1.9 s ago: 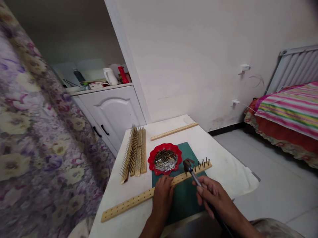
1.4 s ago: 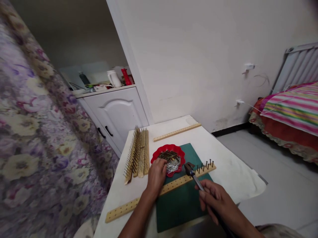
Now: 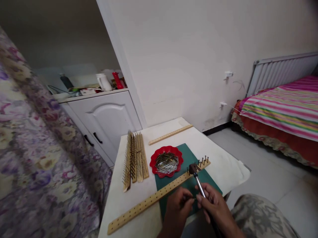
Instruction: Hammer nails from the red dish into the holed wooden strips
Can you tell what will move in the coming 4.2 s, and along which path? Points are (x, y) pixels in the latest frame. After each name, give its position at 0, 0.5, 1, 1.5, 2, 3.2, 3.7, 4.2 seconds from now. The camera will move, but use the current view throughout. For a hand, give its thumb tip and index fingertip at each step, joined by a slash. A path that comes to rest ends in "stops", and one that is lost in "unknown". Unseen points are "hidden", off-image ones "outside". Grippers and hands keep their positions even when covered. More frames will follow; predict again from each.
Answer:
claw hammer: (200, 186) (204, 196) (203, 199) (191, 181) (192, 183) (209, 201) (220, 202) (217, 206)
long holed wooden strip: (164, 191) (164, 191) (164, 191) (164, 191) (164, 191) (167, 188) (163, 193) (153, 201)
metal nail: (191, 198) (182, 178) (182, 172) (182, 174) (182, 173) (167, 188) stops
left hand: (194, 200)/(193, 202) (184, 181)/(185, 183) (182, 172)/(186, 174) (181, 174)/(185, 177) (182, 174)/(186, 177) (165, 193)/(165, 185) (156, 200)/(158, 195) (140, 212)/(144, 206)
right hand: (195, 192)/(197, 191) (201, 202)/(201, 202) (199, 206)/(201, 207) (188, 183)/(188, 184) (190, 187)/(190, 188) (208, 209)/(208, 213) (219, 209)/(219, 211) (218, 214)/(217, 215)

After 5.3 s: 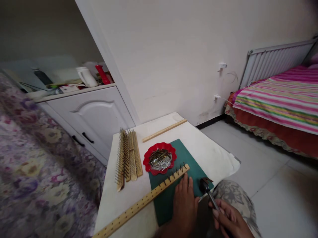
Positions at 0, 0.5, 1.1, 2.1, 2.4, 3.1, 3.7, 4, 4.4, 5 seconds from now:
claw hammer: (212, 198) (210, 198) (210, 198) (204, 184) (196, 176) (194, 173) (193, 173) (197, 174) (204, 187) (204, 194)
left hand: (197, 196)/(192, 179) (195, 191)/(191, 175) (196, 189)/(191, 174) (198, 189)/(191, 175) (195, 186)/(193, 175) (196, 184)/(192, 174) (196, 184)/(192, 173) (199, 189)/(192, 175) (197, 200)/(192, 184) (140, 213)/(139, 202)
right hand: (212, 207)/(211, 208) (211, 207)/(211, 209) (210, 207)/(211, 209) (203, 190)/(203, 192) (194, 182)/(195, 184) (191, 179)/(193, 181) (191, 178)/(192, 180) (196, 179)/(196, 182) (203, 193)/(203, 194) (204, 201)/(205, 204)

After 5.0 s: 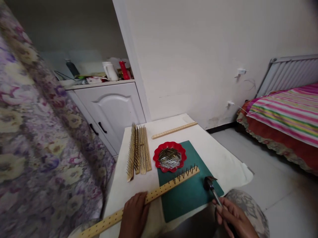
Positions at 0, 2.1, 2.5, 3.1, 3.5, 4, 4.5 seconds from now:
claw hammer: (216, 197) hidden (218, 194) (218, 197) (217, 197) (194, 187) (190, 186)
long holed wooden strip: (150, 196) (159, 185) stops
metal nail: hidden hidden (166, 148) (178, 175) stops

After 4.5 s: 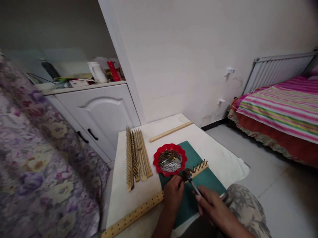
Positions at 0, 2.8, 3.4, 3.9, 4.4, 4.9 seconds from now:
claw hammer: (196, 189) (210, 202) (209, 201) (207, 202) (211, 201) (212, 204)
metal nail: hidden (180, 196) (203, 215) (178, 175) (180, 179) (183, 179)
left hand: (181, 181)/(184, 184) (179, 196)/(180, 201) (205, 223)/(206, 227) (178, 177)/(180, 177) (181, 180)/(183, 181) (183, 181)/(185, 180)
right hand: (196, 194)/(194, 198) (208, 210)/(208, 212) (204, 213)/(207, 213) (204, 210)/(206, 215) (208, 211)/(210, 216) (210, 215)/(212, 219)

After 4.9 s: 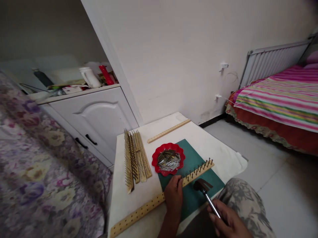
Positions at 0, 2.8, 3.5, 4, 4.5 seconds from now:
claw hammer: (209, 201) (200, 210) (203, 213) (202, 212) (204, 204)
metal nail: hidden (172, 177) (181, 183) (184, 182) (184, 181)
left hand: (181, 180)/(183, 179) (172, 179)/(175, 179) (180, 185)/(182, 189) (183, 184)/(184, 187) (183, 183)/(185, 187)
right hand: (207, 212)/(210, 216) (201, 219)/(199, 227) (203, 219)/(204, 231) (203, 221)/(202, 228) (204, 214)/(206, 224)

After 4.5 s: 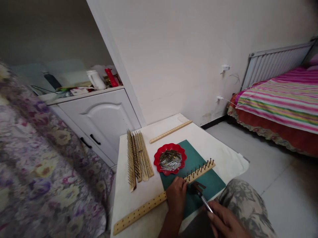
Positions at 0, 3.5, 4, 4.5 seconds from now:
claw hammer: (205, 202) hidden hidden (198, 196)
left hand: (185, 182)/(186, 186) (180, 179)/(181, 178) stops

